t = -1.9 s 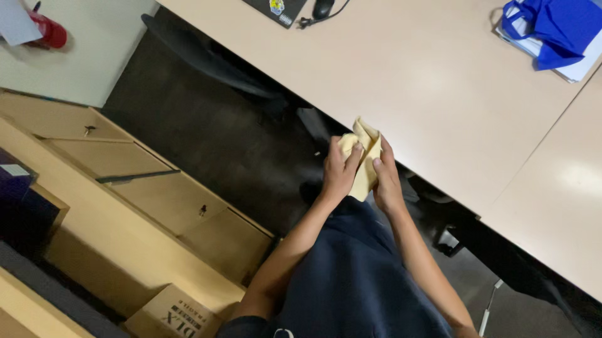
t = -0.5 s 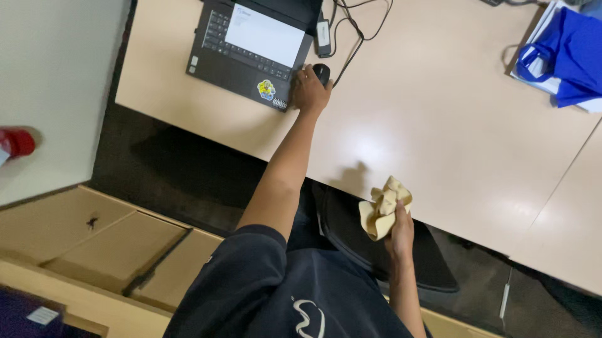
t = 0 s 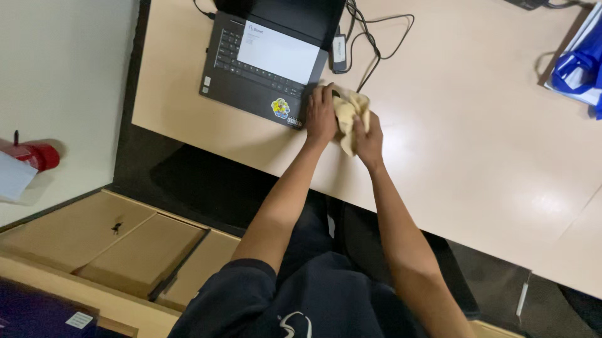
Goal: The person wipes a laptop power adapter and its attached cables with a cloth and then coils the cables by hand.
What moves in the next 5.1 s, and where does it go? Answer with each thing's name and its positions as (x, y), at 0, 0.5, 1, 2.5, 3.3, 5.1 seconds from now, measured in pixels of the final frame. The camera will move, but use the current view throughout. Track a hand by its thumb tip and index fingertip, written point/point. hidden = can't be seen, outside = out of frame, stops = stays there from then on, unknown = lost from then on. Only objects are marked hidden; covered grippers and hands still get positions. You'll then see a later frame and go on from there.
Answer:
yellow cloth: (349, 113) (382, 138) (433, 154) (432, 214) (374, 154) (471, 184)
black power adapter with cables: (340, 53) (332, 48) (390, 140) (398, 187) (372, 159) (460, 181)
left hand: (334, 104)/(325, 83) (347, 63)/(344, 46) (391, 159)/(391, 139) (407, 229)/(400, 198) (185, 60)/(181, 46) unknown
right hand: (360, 115)/(363, 107) (392, 134)/(391, 130) (454, 158)/(450, 147) (417, 223)/(426, 208) (363, 164)/(374, 154) (477, 180)/(486, 174)

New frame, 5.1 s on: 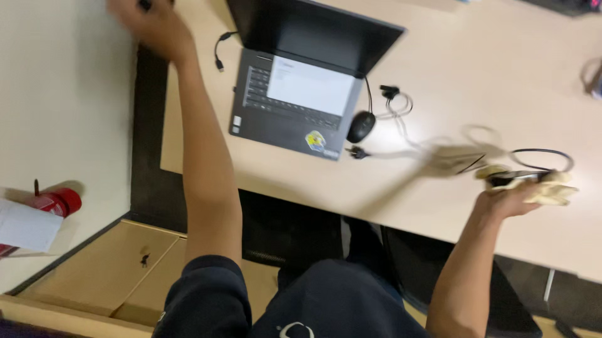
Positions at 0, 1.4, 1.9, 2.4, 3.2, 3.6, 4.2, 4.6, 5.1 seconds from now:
yellow cloth: (541, 188) (552, 262) (536, 251) (531, 250) (533, 299) outside (565, 314) outside outside
black power adapter with cables: (513, 178) (525, 264) (508, 256) (538, 279) (482, 289) (518, 309) (514, 330) outside outside
right hand: (551, 184)/(557, 175) (536, 263)/(556, 254) (517, 259)/(539, 245) (514, 252)/(540, 245) (535, 306)/(546, 298) outside/(522, 329) (580, 314)/(570, 301) outside outside

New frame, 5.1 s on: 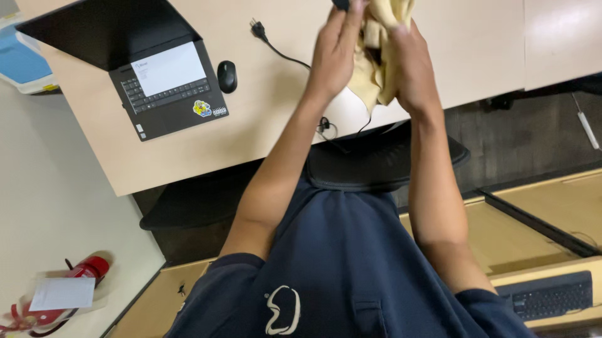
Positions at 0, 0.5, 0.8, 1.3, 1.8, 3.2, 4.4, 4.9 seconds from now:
yellow cloth: (378, 52) (375, 121) (345, 95) (317, 131) (369, 86) hidden (359, 78) (378, 40)
black power adapter with cables: (362, 94) (385, 84) (386, 75) (380, 90) (382, 64) (366, 72) (356, 80) (344, 84)
right hand: (386, 34)/(376, 12) (376, 119)/(376, 107) (344, 102)/(350, 80) (326, 145)/(314, 118) (377, 97)/(369, 79) unknown

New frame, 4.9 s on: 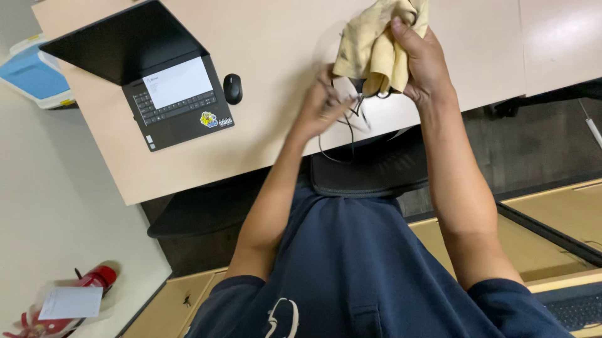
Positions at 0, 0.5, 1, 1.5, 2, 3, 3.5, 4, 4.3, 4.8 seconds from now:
yellow cloth: (378, 45) (416, 33) (373, 67) (376, 92) (409, 88) (396, 119) (440, 59) (396, 110) (369, 114) (443, 63)
black power adapter with cables: (346, 89) (354, 81) (348, 75) (358, 92) (347, 94) (333, 79) (257, 123) (295, 112) (318, 121) (234, 144)
left hand: (355, 96)/(339, 65) (360, 87)/(357, 66) (354, 67)/(350, 69) (358, 85)/(347, 79) (346, 71)/(351, 75) (304, 83)/(327, 63) (234, 123)/(260, 107) (262, 116)/(289, 100) (284, 119)/(306, 108) (210, 148)/(231, 135)
right hand: (396, 20)/(388, 9) (436, 5)/outside (350, 89)/(359, 65) (372, 76)/(360, 80) (462, 71)/(417, 62) (417, 95)/(389, 85) (469, 65)/(453, 61) (414, 107)/(398, 95) (392, 107)/(379, 101) (463, 57)/(450, 50)

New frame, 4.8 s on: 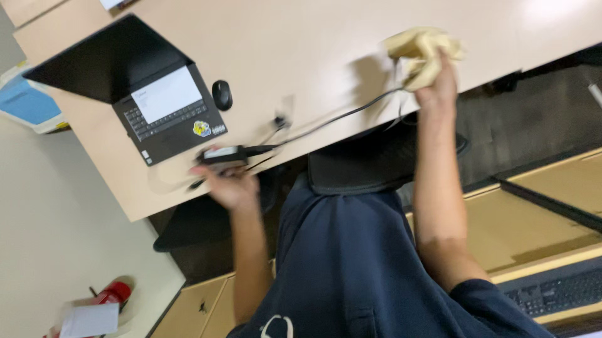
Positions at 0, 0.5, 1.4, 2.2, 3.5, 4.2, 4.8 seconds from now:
yellow cloth: (421, 54) (359, 84) (388, 74) (416, 39) stops
black power adapter with cables: (224, 157) (332, 144) (280, 195) (307, 101) (343, 73) (311, 97) (312, 112)
left hand: (200, 163)/(220, 148) (347, 135)/(344, 119) (294, 197)/(286, 192) (301, 81)/(306, 83) (238, 113)/(244, 111) (267, 109)/(261, 85) (282, 87)/(307, 65)
right hand: (443, 45)/(429, 39) (402, 65)/(378, 58) (424, 53)/(399, 61) (313, 110)/(311, 95) (345, 108)/(336, 93) (347, 45)/(336, 58) (332, 97)/(319, 84)

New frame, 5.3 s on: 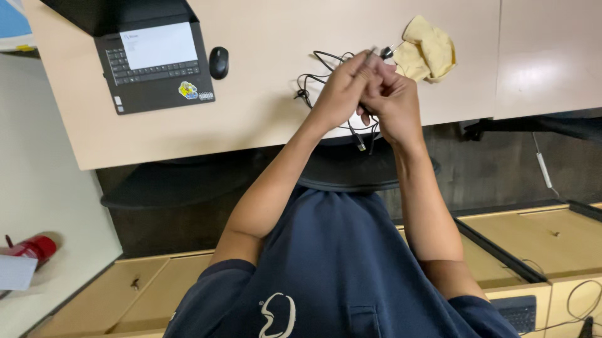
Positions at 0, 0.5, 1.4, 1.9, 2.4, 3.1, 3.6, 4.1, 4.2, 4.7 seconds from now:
black power adapter with cables: (353, 89) (354, 77) (364, 73) (375, 70) (373, 71) (375, 70) (369, 72) (374, 68) (371, 69) (378, 71)
left hand: (371, 61)/(381, 72) (324, 34)/(351, 50) (277, 11)/(289, 45) (403, 120)/(394, 107) (389, 106)/(371, 118) (378, 83)/(378, 110) (345, 48)/(361, 66) (369, 65)/(377, 78) (374, 63)/(380, 72) (316, 29)/(324, 51)
right hand: (359, 87)/(363, 89) (350, 96)/(358, 101) (406, 112)/(400, 110) (401, 61)/(402, 55) (385, 87)/(387, 80) (403, 71)/(408, 66) (391, 80)/(390, 73) (386, 68)/(396, 51) (385, 64)/(395, 48) (381, 119)/(375, 124)

